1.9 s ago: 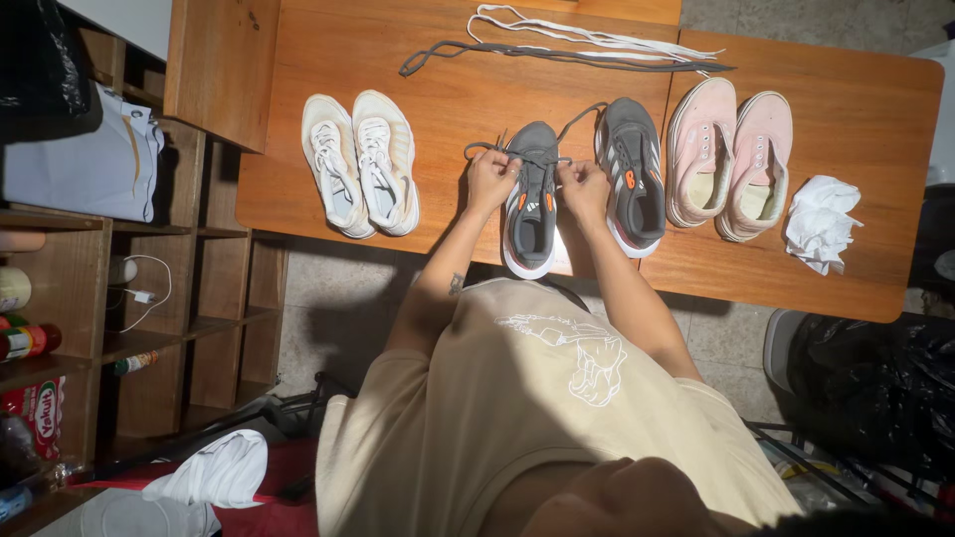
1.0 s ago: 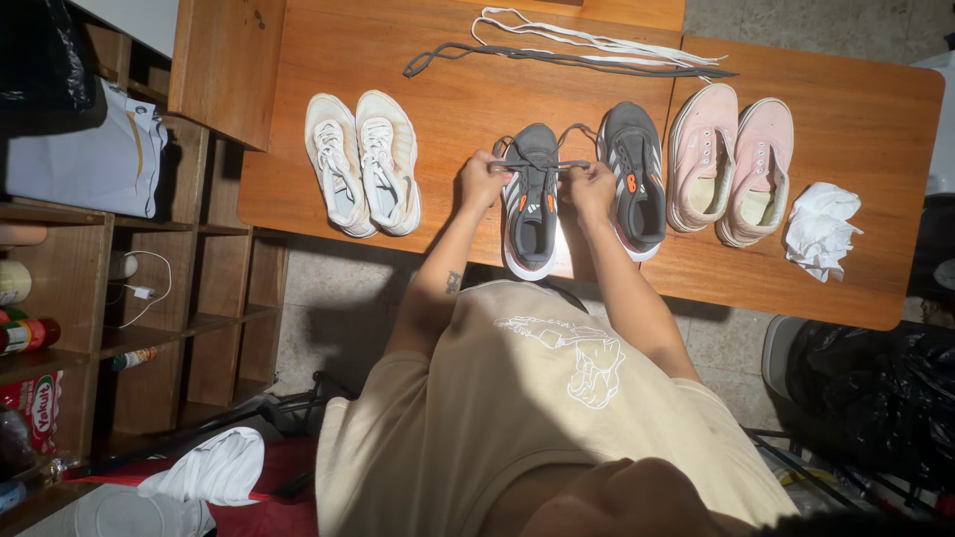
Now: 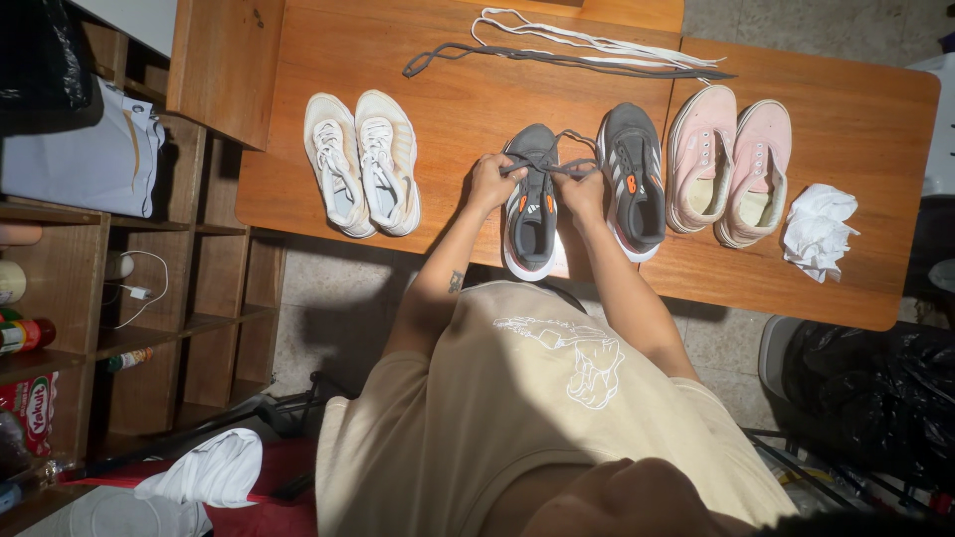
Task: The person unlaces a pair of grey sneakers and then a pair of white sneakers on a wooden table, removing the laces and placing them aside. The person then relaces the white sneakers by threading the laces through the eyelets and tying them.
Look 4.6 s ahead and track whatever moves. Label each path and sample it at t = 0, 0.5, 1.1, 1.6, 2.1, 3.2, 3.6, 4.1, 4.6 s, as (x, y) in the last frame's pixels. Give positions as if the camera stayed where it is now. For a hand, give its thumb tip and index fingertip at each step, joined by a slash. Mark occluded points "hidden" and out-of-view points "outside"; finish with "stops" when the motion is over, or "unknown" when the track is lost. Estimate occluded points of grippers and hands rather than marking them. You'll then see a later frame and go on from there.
left hand: (523, 171)/(509, 168) (528, 171)/(514, 166) (494, 154)/(493, 161) (491, 150)/(492, 148) (520, 175)/(507, 164) (518, 166)/(509, 166) (504, 156)/(503, 164) (516, 164)/(512, 164) (524, 166)/(516, 162)
right hand: (553, 174)/(560, 173) (552, 165)/(561, 169) (574, 168)/(589, 157) (571, 170)/(578, 171) (552, 175)/(559, 164) (551, 166)/(571, 149) (565, 167)/(592, 153) (553, 163)/(572, 141) (552, 166)/(575, 145)

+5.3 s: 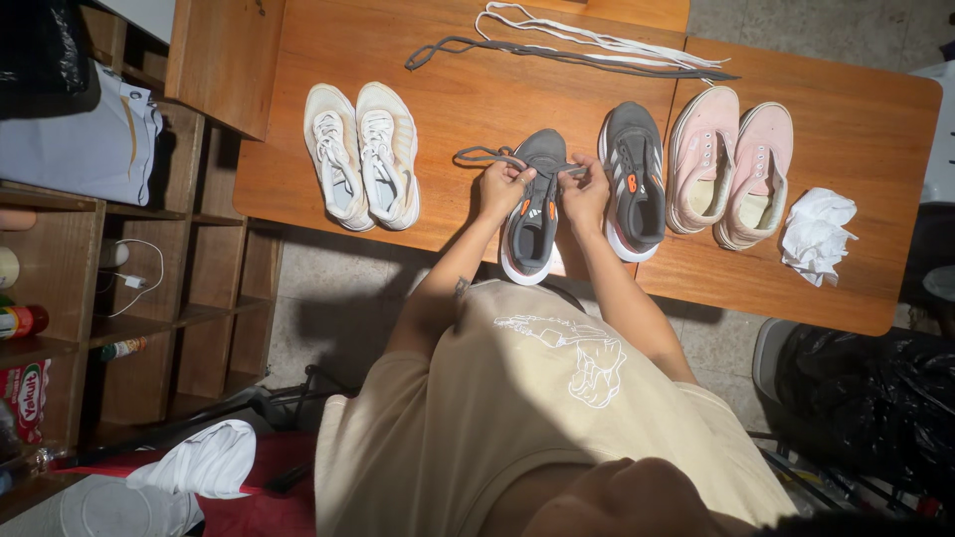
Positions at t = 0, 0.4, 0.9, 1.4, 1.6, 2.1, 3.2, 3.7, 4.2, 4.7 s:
grey shoelace: (515, 163) (510, 163) (510, 165) (512, 168) (512, 167) (513, 164) (511, 164) (510, 159) (514, 147) (511, 138)
left hand: (530, 173)/(522, 172) (517, 162)/(515, 168) (513, 161)/(515, 164) (508, 162)/(512, 166) (519, 163)/(518, 167) (519, 169)/(514, 169) (503, 163)/(502, 169) (510, 168)/(513, 159) (524, 162)/(526, 148) (528, 164)/(533, 126)
right hand: (561, 171)/(576, 155) (570, 169)/(579, 158) (569, 175)/(576, 163) (580, 179)/(583, 170) (566, 175)/(569, 168) (575, 178)/(592, 163) (580, 174)/(577, 169) (572, 183)/(576, 170) (565, 182)/(557, 163) (548, 164)/(552, 157)

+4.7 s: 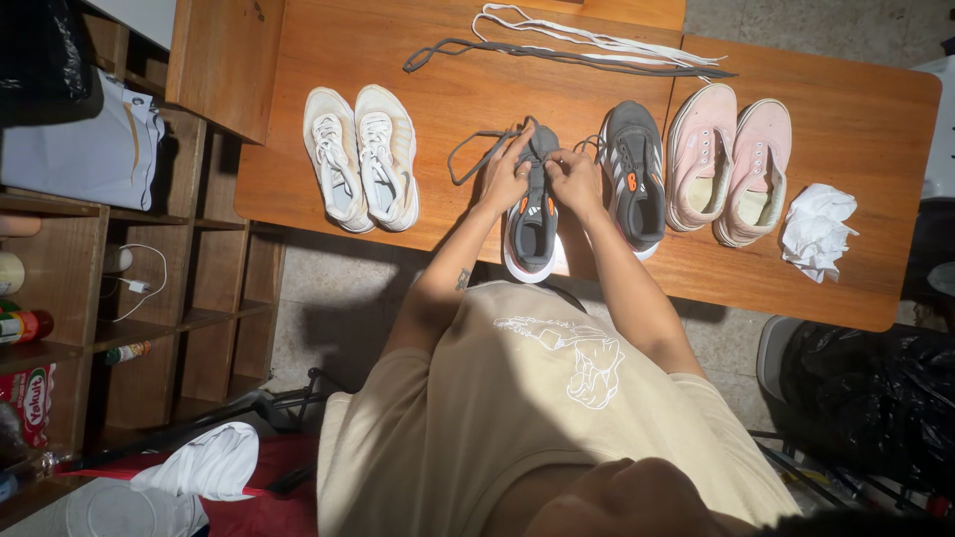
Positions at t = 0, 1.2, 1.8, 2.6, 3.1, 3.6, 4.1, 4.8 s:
grey shoelace: (510, 139) (519, 145) (544, 133) (551, 129) (540, 127) (570, 100) (550, 94) (533, 123)
left hand: (527, 165)/(532, 126) (530, 159)/(534, 148) (552, 116)/(554, 113) (550, 133)/(565, 146) (563, 78)/(566, 98) (600, 100)/(582, 131) (528, 118)/(523, 126) (522, 163)/(502, 152)
right hand: (547, 165)/(551, 158) (540, 184)/(556, 156) (535, 149)/(541, 141) (562, 144)/(565, 140) (534, 192)/(545, 174) (535, 154)/(541, 141) (584, 100)/(575, 105) (556, 150)/(566, 162)

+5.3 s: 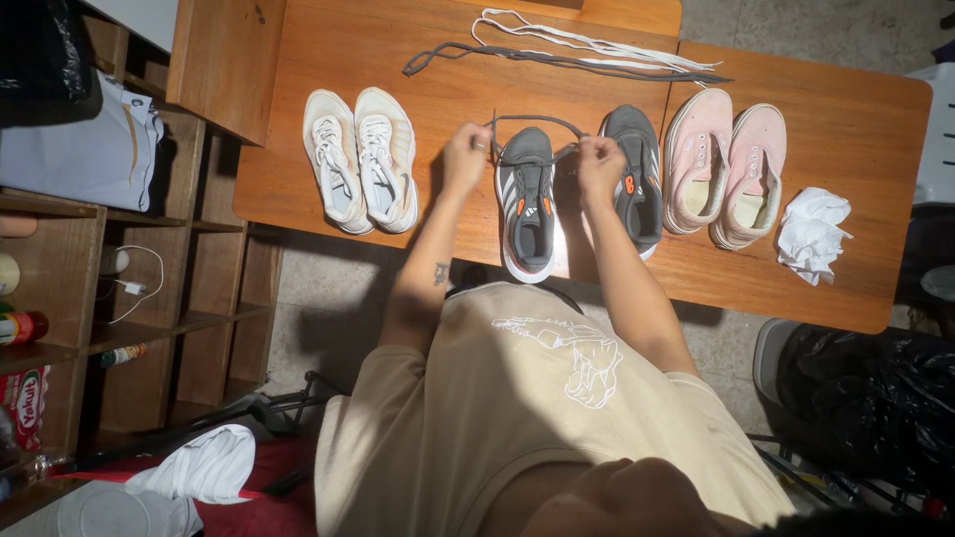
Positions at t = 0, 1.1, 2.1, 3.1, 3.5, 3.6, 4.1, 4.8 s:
grey shoelace: (537, 119) (511, 122) (505, 124) stops
left hand: (484, 134)/(486, 135) (505, 146)/(506, 145) (506, 154)/(504, 154) (507, 156)/(504, 151) (507, 158)/(504, 155) (510, 161)/(506, 157) (513, 164)/(507, 162) (516, 166)/(511, 163)
right hand: (585, 139)/(584, 142) (575, 155)/(572, 160) (560, 161)/(568, 165) (557, 160)/(559, 158) (558, 160)/(560, 157) (556, 162)/(557, 165) stops

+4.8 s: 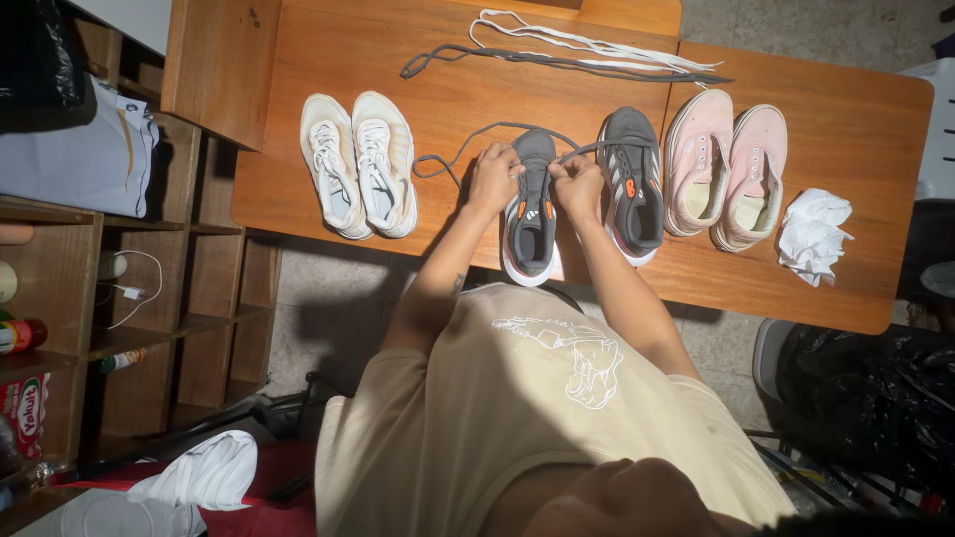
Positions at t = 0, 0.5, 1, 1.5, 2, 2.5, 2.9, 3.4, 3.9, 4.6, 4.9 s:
grey shoelace: (504, 125) (507, 123) (505, 121) (502, 121) (505, 122) (507, 121) (509, 121) (598, 118) (566, 67) (557, 46) (565, 54)
left hand: (518, 167)/(513, 164) (507, 160)/(502, 160) (547, 179)/(534, 168) (543, 185)/(538, 176) (510, 181)/(508, 166) (531, 172)/(528, 172) (547, 179)/(550, 154) (496, 129)/(495, 135) (391, 63)/(392, 69) (448, 46)/(443, 24) (483, 56)/(481, 23)
right hand: (554, 167)/(559, 170) (565, 165)/(563, 171) (556, 171)/(558, 174) (575, 167)/(569, 167) (570, 160)/(571, 159) (559, 159)/(561, 154) (556, 173)/(554, 170) (714, 114)/(709, 107) (754, 75)/(749, 69) (675, 60)/(677, 51) (653, 88)/(655, 64)

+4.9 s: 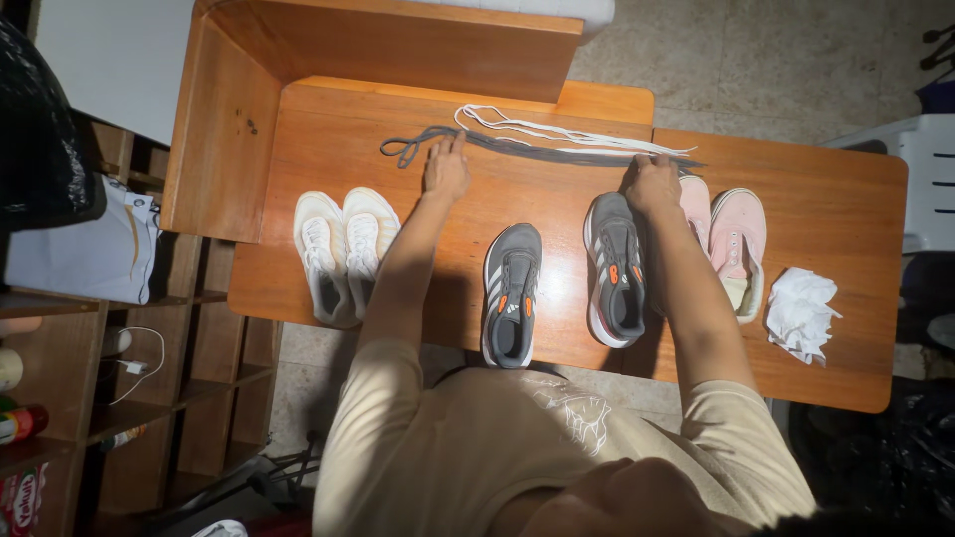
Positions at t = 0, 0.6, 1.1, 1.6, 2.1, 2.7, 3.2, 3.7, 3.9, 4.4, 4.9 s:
grey sneaker with white stripes: (512, 295) (515, 294) (575, 266) (579, 273) (586, 279) (589, 287) (581, 314) stops
grey sneaker with white stripes: (615, 270) (615, 270) (637, 272) (637, 277) (641, 286) (645, 290) (634, 292) (644, 307) stops
pink canvas shoe: (692, 216) (692, 216) (692, 216) (697, 250) (711, 273) (711, 303) stops
pink canvas shoe: (737, 254) (737, 254) (737, 254) (759, 264) (770, 283) (766, 328) stops
white sneaker: (322, 258) (322, 258) (322, 258) (322, 258) (322, 258) (322, 258) (322, 258) (323, 252) (381, 240) (471, 253) (467, 256)
white sneaker: (369, 246) (369, 246) (369, 246) (369, 246) (369, 246) (369, 246) (369, 246) (384, 247) (440, 242) (523, 264) (531, 265)
left hand: (464, 160)/(460, 130) (510, 312)/(492, 269) (566, 293)/(557, 248) (572, 291)/(562, 249) (576, 288)/(571, 245) (580, 285)/(572, 244) (460, 276)/(453, 266) (371, 296)/(347, 268) (421, 295)/(403, 263) (511, 317)/(497, 283) (487, 314)/(486, 296)
right hand: (637, 182)/(637, 158) (642, 287)/(652, 261) (662, 313)/(678, 285) (722, 294)/(771, 286) (732, 308)/(753, 297) (670, 295)/(679, 271) (654, 291)/(666, 271) (575, 306)/(575, 294) (563, 309)/(561, 297) (518, 336)/(539, 297) (532, 324)/(549, 289)

